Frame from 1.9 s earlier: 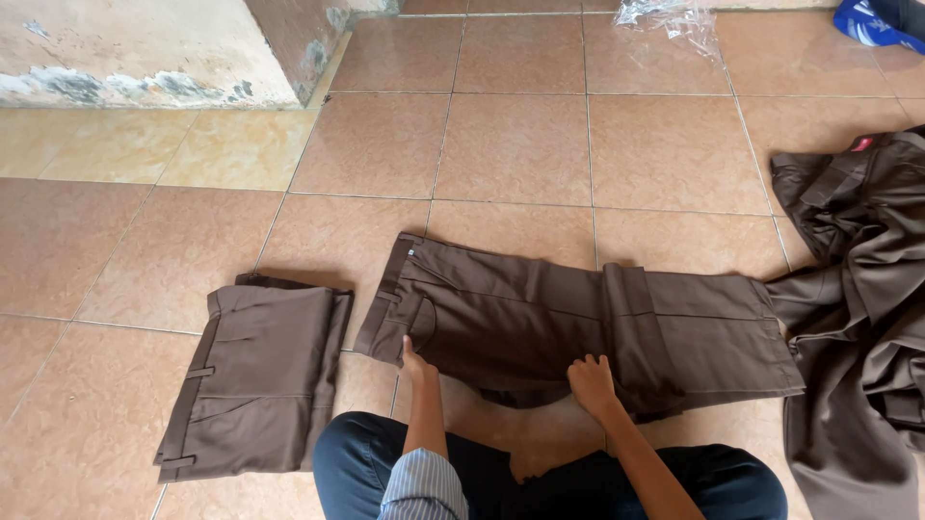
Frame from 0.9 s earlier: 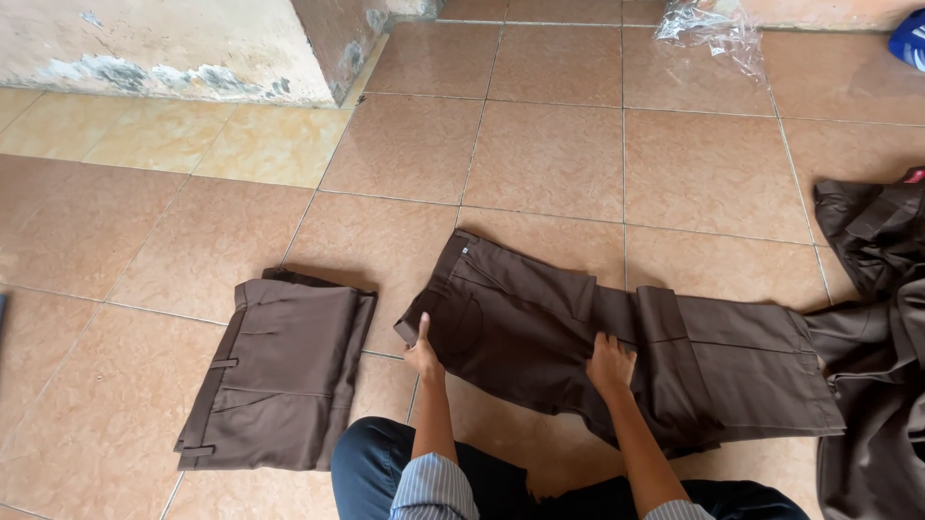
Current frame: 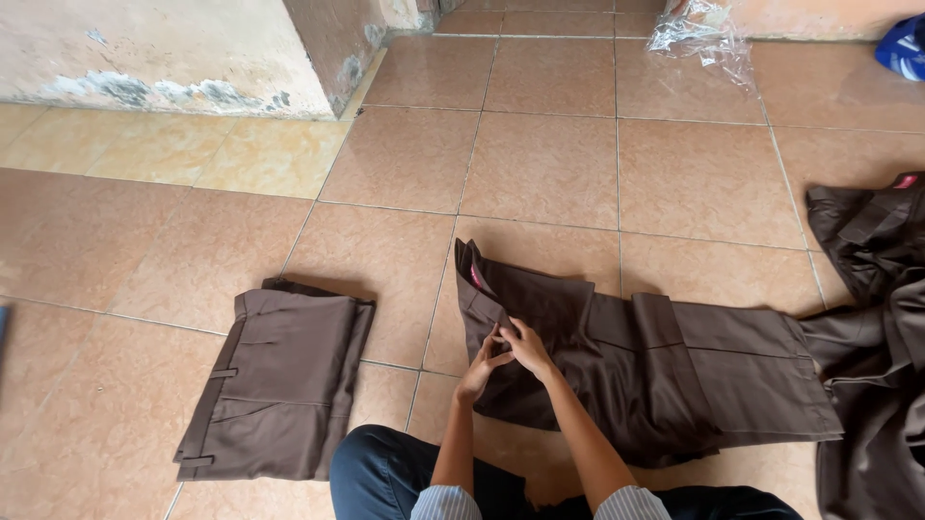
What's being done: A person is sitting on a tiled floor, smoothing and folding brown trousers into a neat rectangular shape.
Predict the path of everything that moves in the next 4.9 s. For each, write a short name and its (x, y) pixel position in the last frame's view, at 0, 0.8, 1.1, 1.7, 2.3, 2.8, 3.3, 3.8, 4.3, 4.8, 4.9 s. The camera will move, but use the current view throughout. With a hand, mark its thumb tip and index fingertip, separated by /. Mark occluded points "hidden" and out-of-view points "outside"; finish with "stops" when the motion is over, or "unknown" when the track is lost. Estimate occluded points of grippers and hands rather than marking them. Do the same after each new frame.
brown trousers: (614, 364) (617, 366) (616, 370) (618, 369) (620, 370) (622, 368) (618, 369) (615, 371) (599, 365) (579, 364) (572, 363)
left hand: (515, 353)/(503, 339) (475, 302)/(462, 293) (509, 310)/(504, 293) (519, 292)/(519, 283) (507, 302)/(504, 281) (520, 302)/(527, 273) (504, 292)/(503, 281) (509, 307)/(511, 294) (442, 285)/(454, 271) (436, 276)/(435, 262) (463, 311)/(454, 293)
right hand: (500, 329)/(507, 320) (547, 379)/(550, 351) (546, 347)/(548, 341) (562, 303)/(563, 302) (538, 292)/(528, 289) (532, 306)/(539, 299) (553, 312)/(566, 311) (544, 315)/(554, 312) (583, 304)/(582, 288) (579, 391)/(600, 387) (586, 388)/(589, 391)

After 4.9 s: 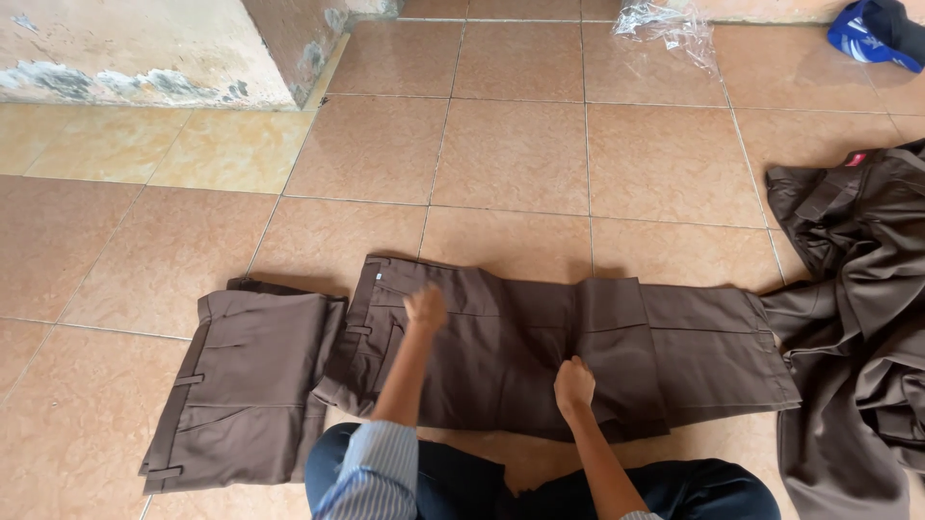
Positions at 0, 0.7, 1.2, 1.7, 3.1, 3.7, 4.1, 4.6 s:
brown trousers: (549, 350) (520, 345) (508, 338) (504, 338) (552, 336) (548, 339) (541, 342) (552, 330)
left hand: (439, 304)/(430, 287) (473, 320)/(459, 320) (535, 368)/(520, 336) (517, 367)/(517, 337) (553, 424)/(517, 378) (581, 433)/(591, 414) (545, 427)/(503, 364) (534, 375)/(535, 346)
right hand: (564, 373)/(567, 376) (582, 354)/(623, 353) (574, 357)/(569, 349) (608, 366)/(646, 360) (761, 334)/(765, 329) (634, 360)/(669, 345) (642, 364)/(635, 349) (693, 340)/(730, 335)

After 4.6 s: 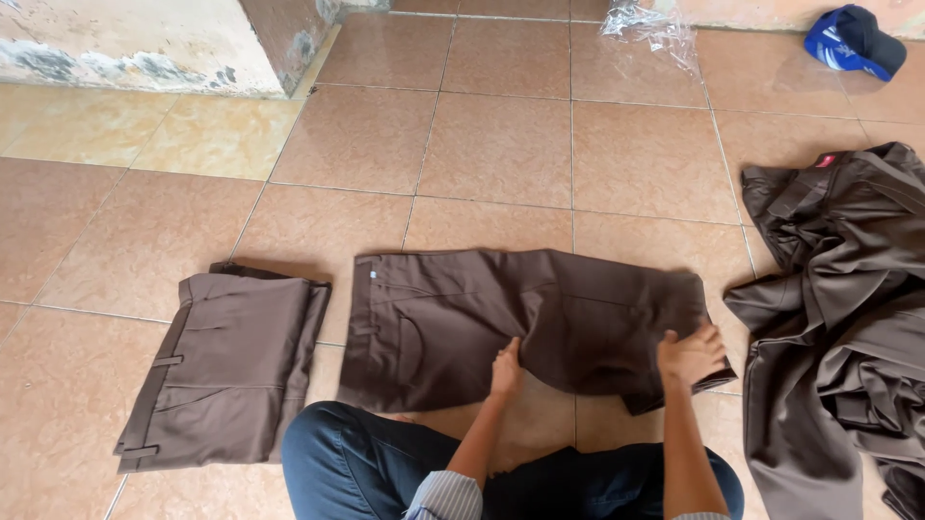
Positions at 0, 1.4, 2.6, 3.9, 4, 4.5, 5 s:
brown trousers: (535, 321) (585, 330) (532, 323) (486, 329) (491, 330) (538, 333) (532, 321)
left hand: (516, 363)/(518, 335) (502, 335)/(486, 320) (377, 317)/(369, 289) (551, 322)/(544, 308) (553, 329)/(540, 316) (498, 359)/(463, 328) (450, 334)/(426, 306)
right hand: (669, 333)/(704, 328) (519, 371)/(564, 334) (630, 347)/(686, 349) (584, 316)/(600, 316) (617, 311)/(633, 304) (730, 311)/(780, 288) (652, 361)/(675, 350)

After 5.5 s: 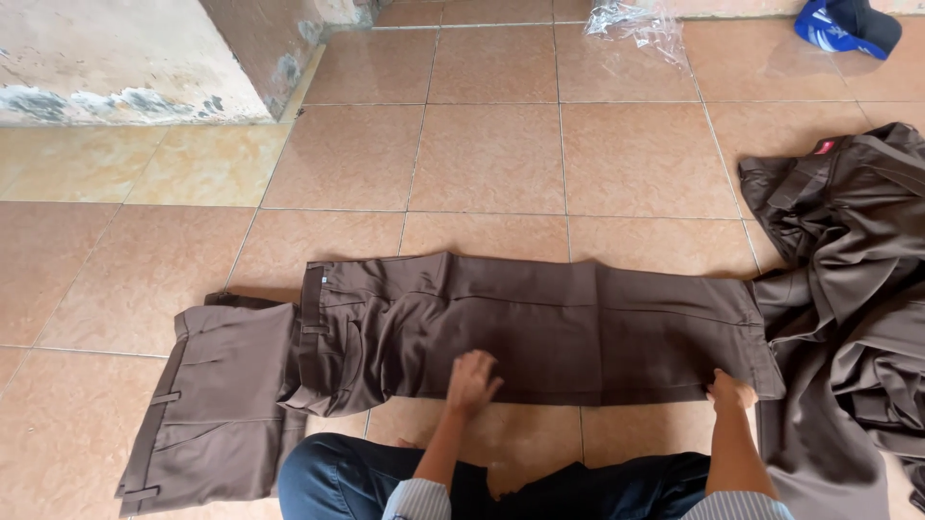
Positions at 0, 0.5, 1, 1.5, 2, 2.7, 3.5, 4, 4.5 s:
brown trousers: (532, 329) (536, 323) (536, 327) (517, 328) (500, 327) (484, 347) (521, 346) stops
left hand: (502, 380)/(496, 358) (530, 377)/(533, 374) (532, 396)/(532, 390) (517, 358)/(484, 326) (471, 344)/(475, 343) (516, 353)/(513, 348) (387, 327)/(374, 323) (503, 352)/(483, 319) (507, 343)/(499, 309)
right hand: (719, 367)/(723, 388) (791, 344)/(805, 344) (635, 340)/(688, 337) (603, 353)/(606, 341) (633, 354)/(686, 349) (606, 348)/(597, 337) (601, 361)/(619, 328) (601, 364)/(616, 332) (592, 359)/(603, 320)

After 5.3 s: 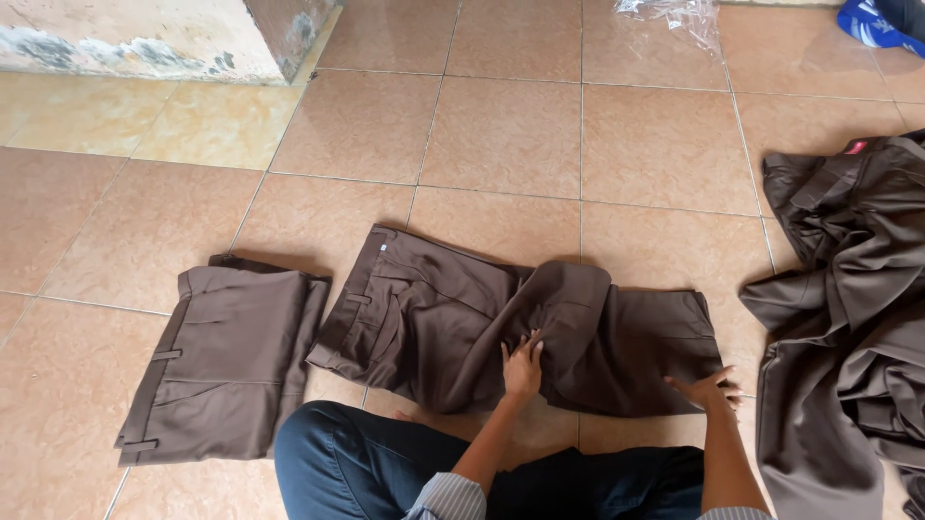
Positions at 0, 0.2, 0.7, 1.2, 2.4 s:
brown trousers: (528, 332) (530, 335) (532, 337) (548, 332) (535, 336)
left hand: (543, 342)/(540, 331) (577, 378)/(562, 351) (438, 327)/(372, 335) (368, 311)/(370, 319) (319, 316)/(311, 307)
right hand: (663, 374)/(740, 361) (669, 374)/(727, 349) (728, 364)/(712, 342) (796, 367)/(780, 342) (740, 342)/(760, 339)

